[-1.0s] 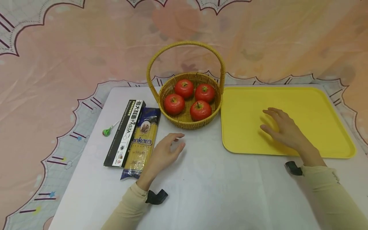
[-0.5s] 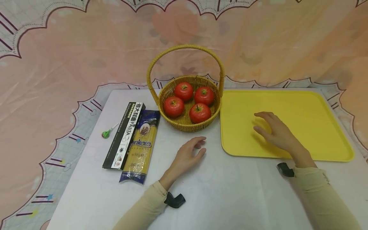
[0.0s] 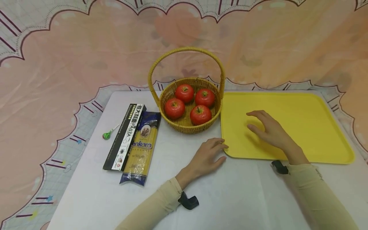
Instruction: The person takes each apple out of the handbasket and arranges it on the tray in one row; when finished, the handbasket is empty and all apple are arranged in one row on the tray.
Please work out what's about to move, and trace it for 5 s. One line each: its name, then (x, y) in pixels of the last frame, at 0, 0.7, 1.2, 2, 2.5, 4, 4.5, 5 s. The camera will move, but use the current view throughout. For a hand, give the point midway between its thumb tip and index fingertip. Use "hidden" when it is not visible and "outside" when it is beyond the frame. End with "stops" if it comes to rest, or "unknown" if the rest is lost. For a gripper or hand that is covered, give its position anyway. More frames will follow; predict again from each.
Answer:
red apple: (201, 116) (201, 116) (201, 116) (201, 116) (201, 116) (204, 110) (209, 108) (215, 105)
left hand: (222, 153) (230, 157) (231, 160) (231, 162) stops
right hand: (244, 121) (231, 118) (219, 113) (198, 112) (193, 114) (198, 110) (205, 107) (211, 105)

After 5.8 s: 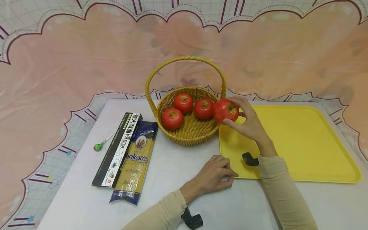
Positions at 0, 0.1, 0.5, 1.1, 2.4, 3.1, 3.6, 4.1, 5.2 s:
red apple: (226, 112) (226, 112) (229, 113) (233, 113) (235, 116) stops
right hand: (222, 111) (223, 111) (225, 111) (229, 110) (231, 112) (230, 113) (229, 113) (230, 113) (220, 111)

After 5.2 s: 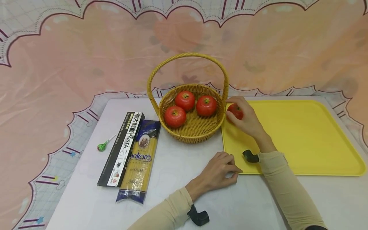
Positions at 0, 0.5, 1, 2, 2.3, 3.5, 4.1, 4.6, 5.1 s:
red apple: (206, 106) (206, 106) (206, 106) (205, 107) (205, 107) (207, 111) (214, 111) (221, 110) (229, 110)
right hand: (223, 108) (211, 112) (200, 114) (196, 110) (195, 110) (198, 114) (205, 113) (213, 111) (221, 110)

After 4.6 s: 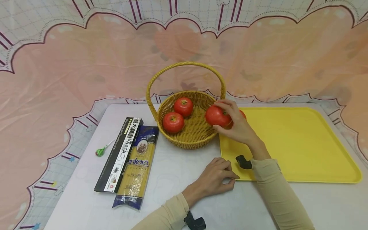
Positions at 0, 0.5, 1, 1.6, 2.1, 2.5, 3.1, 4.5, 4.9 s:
red apple: (218, 116) (225, 116) (235, 115) (243, 115) (248, 114) (251, 114) (255, 114) (257, 119) (256, 119)
right hand: (210, 117) (218, 116) (226, 115) (233, 113) (237, 113) (242, 111) (246, 111) (247, 115) (247, 116)

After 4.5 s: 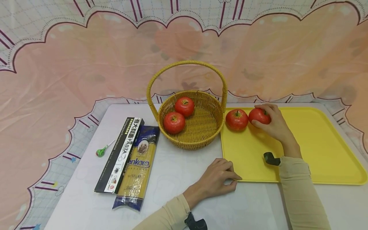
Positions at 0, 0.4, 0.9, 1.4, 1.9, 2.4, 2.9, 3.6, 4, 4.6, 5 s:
right hand: (250, 115) (250, 116) (249, 117) (248, 116) (249, 113) (237, 113) (219, 118) (203, 124) (197, 126) (189, 128) (184, 127)

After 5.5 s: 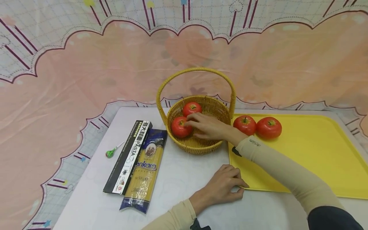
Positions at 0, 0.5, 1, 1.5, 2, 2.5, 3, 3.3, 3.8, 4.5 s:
red apple: (182, 127) (182, 127) (182, 127) (184, 128) (186, 127) (190, 125) (194, 123) (196, 122) (201, 121) (210, 116)
right hand: (185, 130) (179, 130) (177, 131) (177, 132) (179, 131) (182, 128) (187, 125) (190, 123) (195, 122) (203, 117)

